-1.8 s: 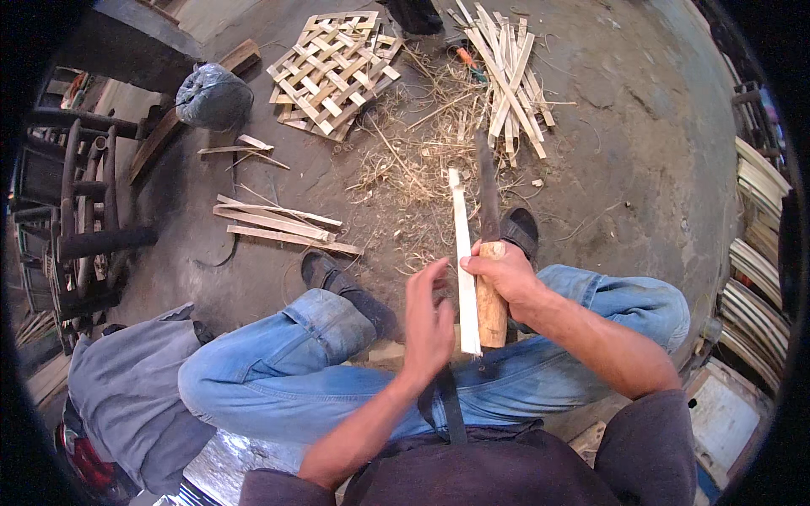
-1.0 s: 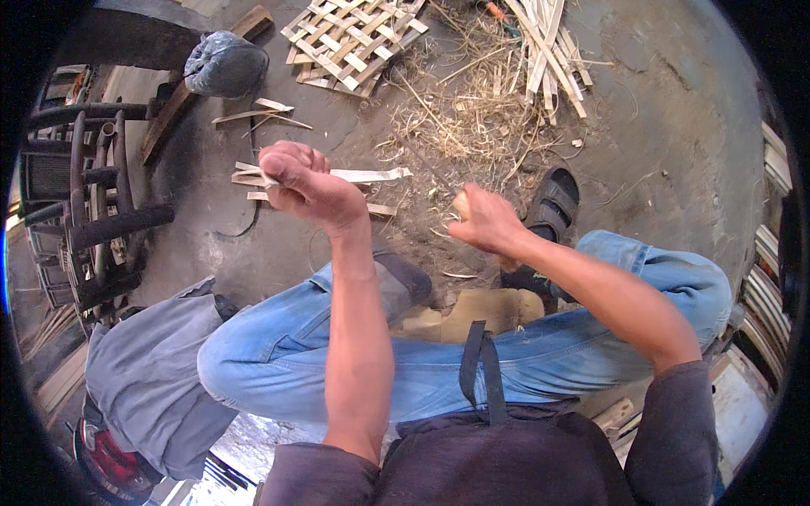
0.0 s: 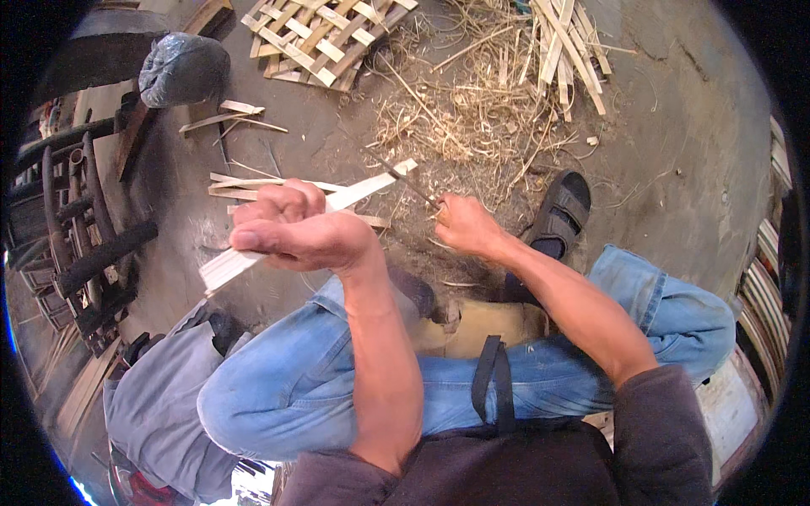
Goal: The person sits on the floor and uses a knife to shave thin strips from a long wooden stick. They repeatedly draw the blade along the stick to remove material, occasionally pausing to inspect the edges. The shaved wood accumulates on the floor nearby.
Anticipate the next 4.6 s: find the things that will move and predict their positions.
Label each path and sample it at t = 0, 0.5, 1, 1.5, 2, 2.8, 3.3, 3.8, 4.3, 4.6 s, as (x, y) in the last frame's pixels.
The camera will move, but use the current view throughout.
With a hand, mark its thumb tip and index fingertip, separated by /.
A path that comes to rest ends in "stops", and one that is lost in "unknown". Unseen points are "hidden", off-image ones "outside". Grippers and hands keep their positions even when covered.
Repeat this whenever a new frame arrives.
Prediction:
long pale bamboo strip: (329, 206) (336, 206) (344, 208) (327, 216) (331, 213) (350, 212) (354, 207) (381, 199) (369, 199) (367, 198)
large knife with wooden handle: (416, 190) (411, 187) (411, 187) (417, 194) (374, 202) (403, 205) (426, 195) (424, 191) (390, 193) (433, 195)
left hand: (221, 241)/(276, 221) (222, 242)/(279, 227) (226, 245)/(280, 226) (226, 247)/(278, 228) (225, 239)/(282, 228) (263, 207)/(310, 206) (257, 206)/(307, 209) (300, 181)/(343, 183) (264, 202)/(316, 201) (270, 209)/(317, 205)
right hand: (434, 225)/(441, 209) (429, 218)/(435, 201) (432, 223)/(437, 218) (422, 232)/(424, 222) (411, 239)/(417, 235) (415, 259)/(419, 251) (430, 225)/(440, 217) (428, 232)/(442, 211) (420, 236)/(426, 233) (437, 224)/(443, 224)

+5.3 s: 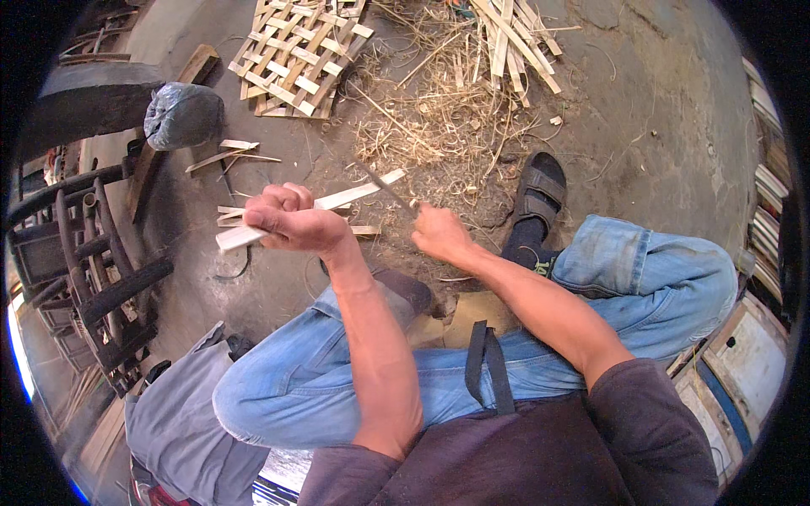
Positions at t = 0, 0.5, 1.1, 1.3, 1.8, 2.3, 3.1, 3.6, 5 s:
long pale bamboo strip: (320, 206) (384, 238) (371, 273) (396, 284) (436, 292) (457, 295) (477, 288) (467, 301) (454, 305)
large knife with wooden handle: (399, 199) (417, 116) (428, 170) (431, 286) (450, 282) (466, 243) (487, 176) (513, 93) (463, 227)
left hand: (239, 219)/(280, 218) (382, 343)/(350, 309) (373, 312)/(410, 313) (402, 325)/(420, 343) (449, 329)/(455, 351) (468, 322)/(471, 342) (488, 313)/(484, 334) (482, 339)/(480, 358) (460, 301)/(478, 317)
right hand: (416, 232)/(423, 218) (379, 164)/(376, 160) (439, 205)/(442, 173) (482, 274)/(482, 257) (500, 266)/(501, 255) (518, 220)/(523, 212) (541, 170)/(544, 163) (564, 139)/(563, 132) (519, 222)/(523, 211)

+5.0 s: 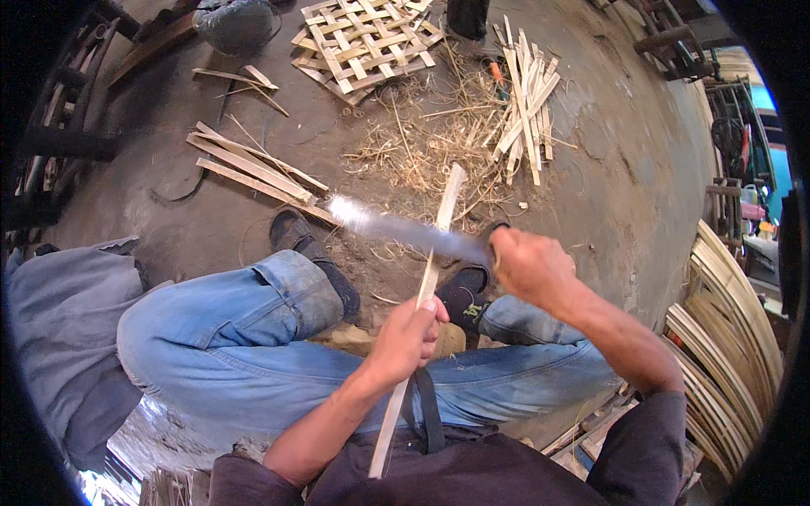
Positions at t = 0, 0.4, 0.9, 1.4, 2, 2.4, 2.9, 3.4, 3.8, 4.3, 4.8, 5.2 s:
long pale bamboo strip: (424, 304) (424, 304) (416, 306) (423, 307) (424, 311) (435, 314) (437, 322) (426, 317) (425, 308) (416, 312) (416, 317) (419, 323)
large knife with wooden handle: (449, 244) (448, 259) (453, 241) (441, 281) (439, 284) (480, 238) (465, 273) (509, 195) (502, 218) (453, 264) (451, 263) (456, 257)
left hand: (433, 301)/(441, 321) (436, 304)/(439, 325) (417, 287)/(437, 301) (424, 294)/(432, 313) (430, 299)/(436, 317) (441, 307)/(446, 325) (443, 312)/(445, 330) (427, 299)/(440, 316) (423, 304)/(433, 324) (420, 292)/(443, 297) (423, 308)/(427, 324) (423, 316)/(432, 321)
right hand: (497, 257)/(504, 250) (500, 258)/(505, 251) (503, 261)/(505, 254) (490, 285)/(494, 275) (484, 296)/(489, 285) (520, 258)/(524, 252) (515, 273)/(515, 264) (531, 238)/(536, 236) (525, 245)/(529, 237) (491, 285)/(493, 272) (485, 290)/(487, 273) (496, 276)/(502, 268)

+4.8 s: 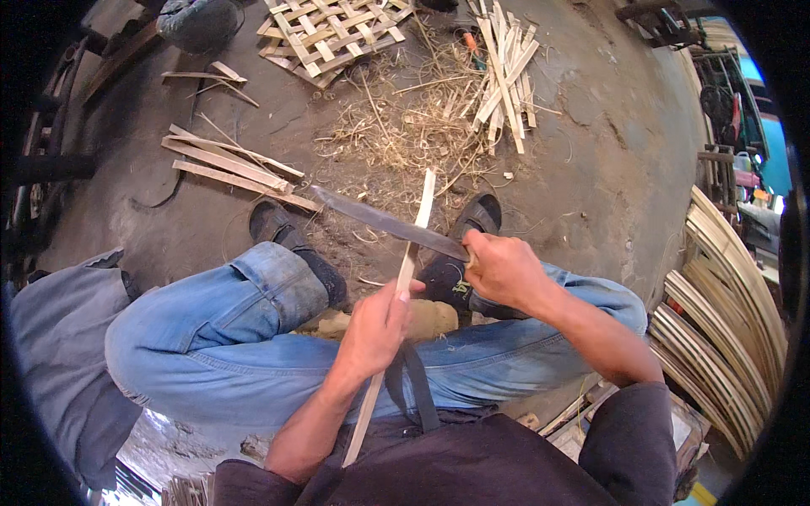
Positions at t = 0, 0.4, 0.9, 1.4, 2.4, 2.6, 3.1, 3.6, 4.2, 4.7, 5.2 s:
long pale bamboo strip: (400, 300) (403, 306) (403, 301) (401, 294) (392, 297) (393, 291) (396, 291) (402, 294) (406, 293) (407, 288) (404, 266)
large knife with wooden handle: (433, 240) (439, 233) (436, 261) (455, 184) (402, 282) (426, 260) (411, 279) (418, 229) (429, 228) (426, 224) (414, 239)
left hand: (406, 290)/(413, 306) (407, 298)/(417, 303) (407, 294)/(419, 299) (400, 299)/(414, 288) (399, 304)/(409, 313) (400, 298)/(409, 307) (403, 299)/(410, 307) (408, 296)/(415, 305) (415, 294)/(421, 304) (415, 295)/(419, 305) (407, 292)/(408, 304)
right hand: (471, 266)/(472, 248) (482, 250)/(488, 242) (489, 245)/(497, 237) (485, 225)/(484, 211) (459, 252)/(466, 250) (474, 256)/(478, 247) (460, 260)/(464, 250) (454, 246)/(459, 236) (469, 249)/(472, 241) (464, 236)/(468, 230) (460, 246)/(463, 236)

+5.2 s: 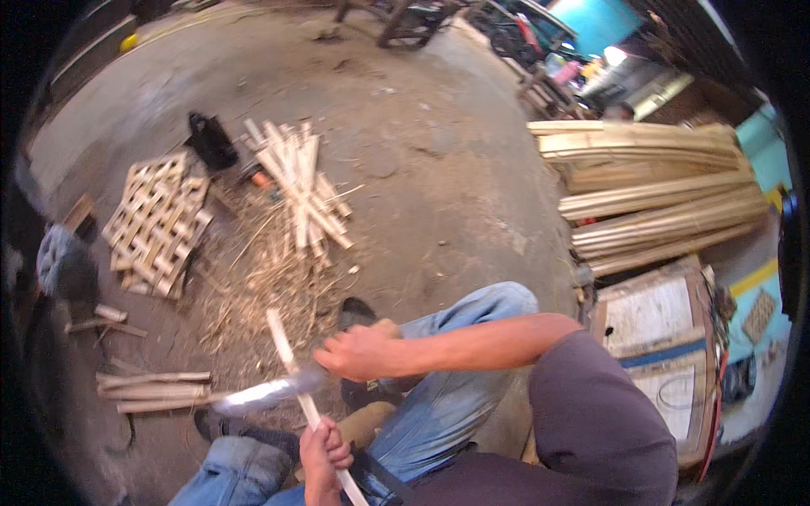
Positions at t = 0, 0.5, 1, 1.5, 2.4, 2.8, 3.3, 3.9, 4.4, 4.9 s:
long pale bamboo strip: (308, 405) (302, 400) (300, 403) (311, 421) (319, 416) (308, 420) (304, 420) (313, 420) (307, 417) (303, 410)
large knife with wooden handle: (302, 381) (288, 349) (293, 391) (303, 391) (302, 275) (313, 410) (314, 395) (300, 337) (300, 344) (293, 271)
left hand: (323, 421)/(330, 428) (315, 425)/(322, 431) (316, 425)/(323, 430) (323, 427)/(333, 435) (329, 427)/(340, 436) (316, 429)/(320, 418) (317, 435)/(300, 414) (326, 438)/(310, 417) (315, 434)/(310, 413) (328, 436)/(310, 419)
right hand: (338, 362)/(335, 353) (325, 354)/(323, 341) (333, 380)/(332, 369) (341, 381)/(341, 373) (335, 280)/(336, 272) (343, 393)/(341, 381) (344, 369)/(344, 357) (334, 343)/(336, 335) (333, 327)/(333, 320) (289, 314)/(297, 305)

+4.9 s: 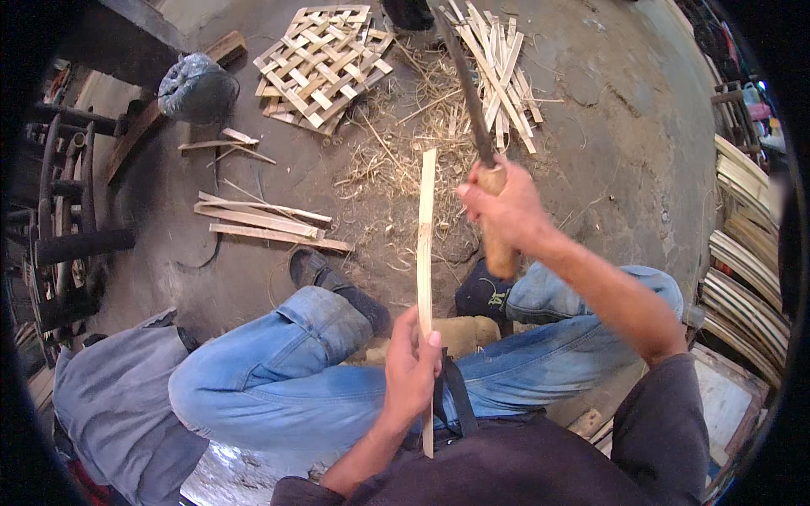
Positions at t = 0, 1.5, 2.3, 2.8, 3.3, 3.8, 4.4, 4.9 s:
long pale bamboo strip: (424, 295) (427, 303) (434, 301) (441, 297) (419, 299) (425, 296) (422, 302) (436, 298)
large knife with wooden handle: (483, 145) (461, 192) (477, 134) (546, 65) (441, 256) (461, 146) (462, 195) (455, 133)
left hand: (437, 334)/(425, 307) (440, 335)/(427, 315) (446, 337)/(430, 313) (449, 336)/(438, 309) (427, 331)/(427, 307) (426, 330)/(430, 305) (413, 336)/(437, 341) (433, 332)/(450, 322)
right hand: (462, 187)/(471, 182) (455, 243)/(463, 227) (466, 172)/(477, 167) (507, 111)/(518, 104) (490, 264)/(494, 253) (492, 188)/(500, 179) (505, 220)/(508, 213) (431, 190)/(440, 174)

